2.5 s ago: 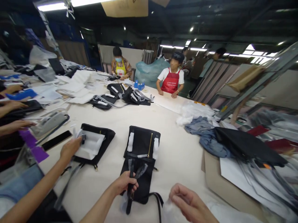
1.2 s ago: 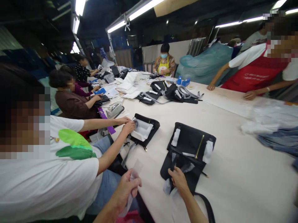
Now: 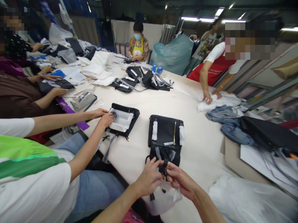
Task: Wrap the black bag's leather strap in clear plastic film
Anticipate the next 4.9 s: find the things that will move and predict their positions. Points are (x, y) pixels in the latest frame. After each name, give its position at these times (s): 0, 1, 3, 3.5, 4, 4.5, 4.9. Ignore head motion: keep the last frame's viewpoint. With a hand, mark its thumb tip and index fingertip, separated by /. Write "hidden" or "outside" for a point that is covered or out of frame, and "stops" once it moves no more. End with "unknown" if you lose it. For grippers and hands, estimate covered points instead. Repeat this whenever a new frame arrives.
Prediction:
black leather bag with straps: (166, 144) (170, 145) (171, 146) (171, 152) (165, 161) (161, 166) (160, 161)
clear plastic film sleeve: (164, 195) (139, 180) (145, 174) (143, 180) (133, 194) (134, 201) (141, 197)
left hand: (160, 184)/(164, 184) (145, 166)/(143, 168) (150, 171)/(146, 175) (150, 176)/(145, 177) (145, 179)/(142, 176) (143, 189)/(143, 188) (155, 188)/(156, 191)
right hand: (166, 170)/(161, 163) (181, 205)/(171, 204) unknown

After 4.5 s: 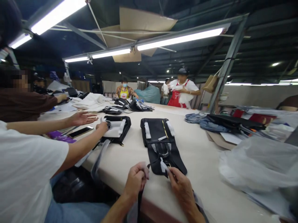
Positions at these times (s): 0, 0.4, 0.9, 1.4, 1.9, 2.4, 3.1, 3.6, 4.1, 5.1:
black leather bag with straps: (159, 141) (158, 141) (160, 139) (162, 140) (161, 140) (162, 140) (160, 144) (157, 145) (155, 144) (153, 152)
clear plastic film sleeve: (139, 192) (148, 192) (152, 190) (154, 193) (152, 195) (154, 198) (148, 221) outside outside outside
left hand: (147, 170)/(147, 172) (161, 170)/(164, 176) (163, 175)/(164, 177) (169, 173)/(168, 176) (165, 172)/(162, 169) (165, 176)/(162, 175) (151, 179)/(150, 190) (149, 214)/(151, 221) (142, 214)/outside outside
right hand: (169, 171)/(167, 170) (169, 173)/(166, 173) (168, 173)/(166, 175) (169, 176)/(166, 179) (168, 176)/(165, 177) (168, 174)/(167, 175) (168, 200)/(157, 218) unknown

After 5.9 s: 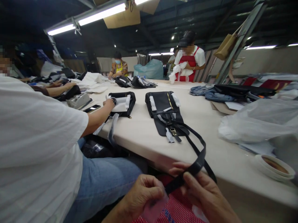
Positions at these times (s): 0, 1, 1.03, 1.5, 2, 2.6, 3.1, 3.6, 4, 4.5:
clear plastic film sleeve: (155, 209) (158, 205) (158, 205) (163, 208) (165, 209) (166, 203) (165, 180) (167, 162) (167, 167) (165, 165)
clear plastic film sleeve: (199, 212) (207, 195) (207, 196) (199, 192) (202, 210) (198, 205) (199, 188) (199, 168) (193, 168) (199, 170)
left hand: (164, 195)/(161, 197) (165, 196)/(166, 202) (165, 196)/(166, 202) (166, 196)/(164, 204) (169, 198)/(171, 207) (175, 190)/(172, 196) (177, 159)/(175, 168) (179, 139)/(176, 146) (177, 152)/(174, 160) (178, 146)/(174, 154)
right hand: (181, 174)/(172, 167) (194, 166)/(189, 168) (194, 166)/(188, 168) (190, 167)/(186, 170) (182, 172)/(176, 170) (182, 163)/(173, 167) (171, 151)/(180, 162) (174, 128)/(184, 138) (178, 125)/(177, 133) (172, 128)/(168, 136)

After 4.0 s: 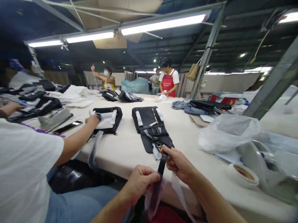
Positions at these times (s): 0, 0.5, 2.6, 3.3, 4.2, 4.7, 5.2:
clear plastic film sleeve: (154, 195) (152, 193) (149, 166) (146, 162) (146, 157) (147, 154) (147, 153)
clear plastic film sleeve: (179, 192) (186, 194) (167, 165) (166, 160) (167, 162) (170, 159) (170, 157)
left hand: (163, 176)/(161, 185) (163, 168)/(161, 177) (154, 143)/(150, 149) (149, 140)/(147, 144) unknown
right hand: (162, 145)/(162, 152) (157, 147)/(154, 156) (151, 139)/(155, 142) (148, 139)/(152, 140) (150, 138)/(153, 138) (149, 138)/(152, 140) (149, 132)/(151, 136)

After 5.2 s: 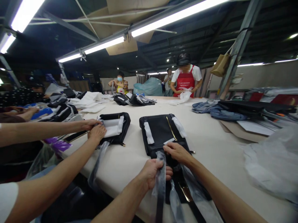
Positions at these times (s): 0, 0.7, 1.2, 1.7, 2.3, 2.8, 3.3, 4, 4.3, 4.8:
black leather bag with straps: (164, 143) (162, 142) (164, 139) (163, 140) (163, 139) (162, 150) (163, 149) (171, 155) (169, 150) (166, 149)
clear plastic film sleeve: (161, 181) (161, 171) (163, 172) (161, 173) (160, 183) stops
clear plastic film sleeve: (198, 195) (189, 178) (193, 189) (221, 192) hidden hidden hidden hidden hidden hidden
right hand: (163, 148)/(166, 154) (164, 155)/(163, 156) (165, 144)/(163, 145) (182, 143)/(186, 149) outside outside outside unknown

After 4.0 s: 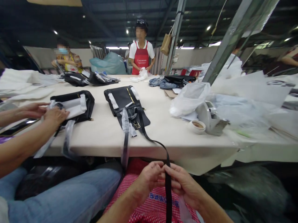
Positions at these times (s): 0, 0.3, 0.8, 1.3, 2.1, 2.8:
clear plastic film sleeve: (185, 211) (175, 199) (166, 199) (160, 193) (158, 189) (161, 198)
left hand: (161, 165)/(165, 165) (167, 199)/(167, 205) (161, 191)/(165, 197) (148, 177)/(146, 173) (153, 177)/(155, 183) (155, 189)/(147, 190)
right hand: (165, 167)/(162, 172) (168, 152)/(161, 156) (160, 160)/(151, 163) (172, 153)/(172, 157) (152, 178)/(155, 182) (171, 154)/(163, 163)

